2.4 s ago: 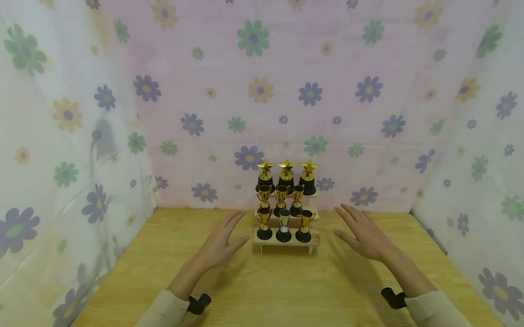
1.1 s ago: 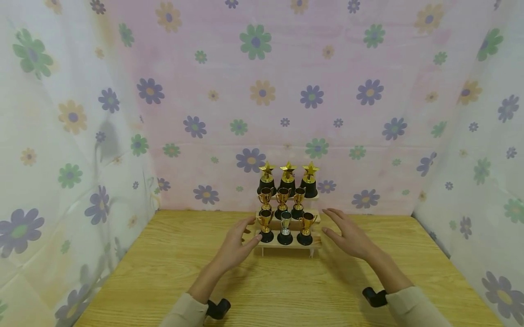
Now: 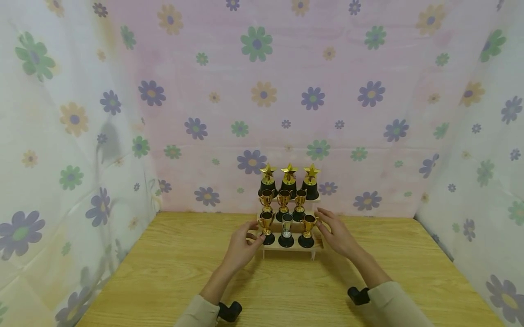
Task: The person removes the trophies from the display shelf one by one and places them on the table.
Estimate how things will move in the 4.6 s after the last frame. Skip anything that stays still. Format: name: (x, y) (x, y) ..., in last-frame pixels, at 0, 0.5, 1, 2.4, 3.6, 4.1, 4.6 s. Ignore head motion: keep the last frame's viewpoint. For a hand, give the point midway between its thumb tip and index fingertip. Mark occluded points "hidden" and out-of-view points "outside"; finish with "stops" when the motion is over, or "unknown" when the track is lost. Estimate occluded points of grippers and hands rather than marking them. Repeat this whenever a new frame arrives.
gold cup trophy: (267, 228) (267, 228) (266, 228) (266, 228) (250, 228) (244, 230) (242, 232)
left hand: (258, 229) (260, 231) (264, 233) (265, 232) (249, 234) (243, 236) (241, 237)

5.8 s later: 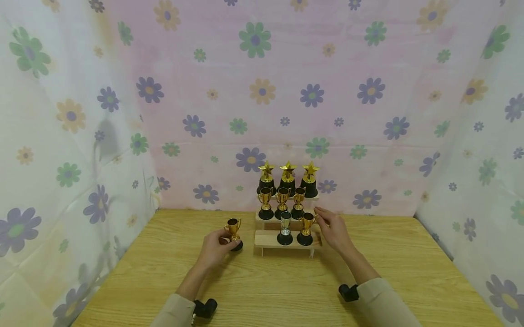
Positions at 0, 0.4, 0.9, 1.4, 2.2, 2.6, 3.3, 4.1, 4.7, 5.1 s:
left hand: (233, 238) (232, 237) (231, 237) (229, 238) (229, 239) (225, 238) (218, 229) (235, 229) (253, 231) (260, 232)

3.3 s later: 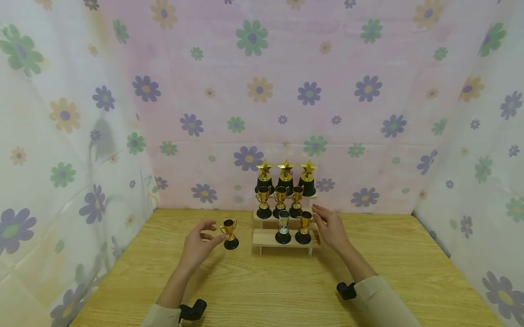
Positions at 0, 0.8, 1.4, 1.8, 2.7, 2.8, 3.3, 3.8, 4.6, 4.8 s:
left hand: (216, 229) (233, 228) (251, 230) (258, 231) (274, 232) (276, 231) (277, 229) (281, 230) stops

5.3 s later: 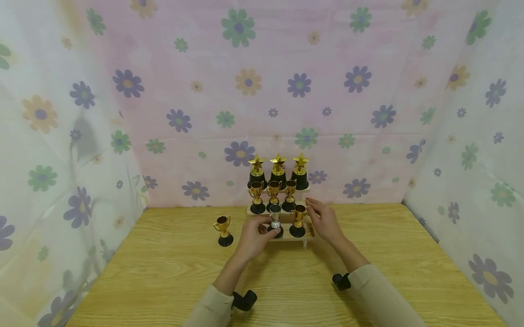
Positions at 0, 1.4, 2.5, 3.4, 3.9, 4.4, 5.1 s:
silver cup trophy: (275, 222) (250, 226) (219, 236) (204, 236) stops
left hand: (274, 227) (247, 232) (217, 242) (202, 242) (201, 240) (201, 239) (197, 240)

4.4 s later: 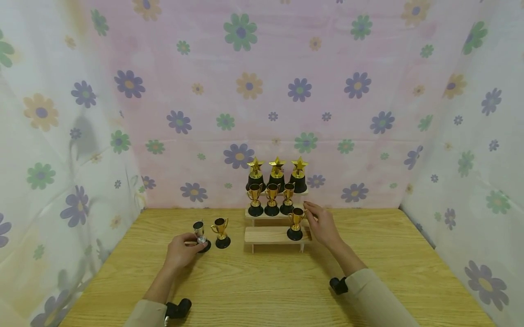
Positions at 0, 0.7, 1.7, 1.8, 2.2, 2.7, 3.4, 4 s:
left hand: (198, 241) (194, 241) (189, 229) (193, 229) (215, 232) (236, 233) (259, 234) (276, 231)

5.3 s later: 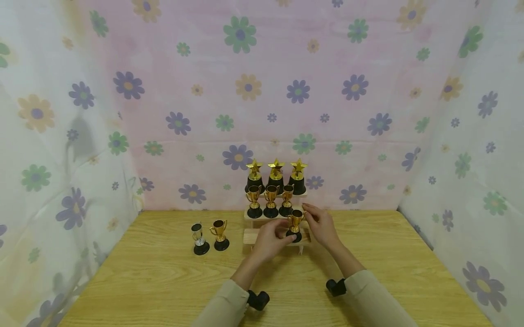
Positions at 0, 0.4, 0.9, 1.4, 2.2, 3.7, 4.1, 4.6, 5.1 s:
gold cup trophy: (295, 226) (295, 226) (295, 225) (295, 225) (290, 227) (265, 228) (252, 229) (245, 232) (235, 237)
left hand: (288, 229) (289, 229) (290, 229) (291, 231) (287, 234) (262, 236) (251, 238) (243, 241) (232, 246)

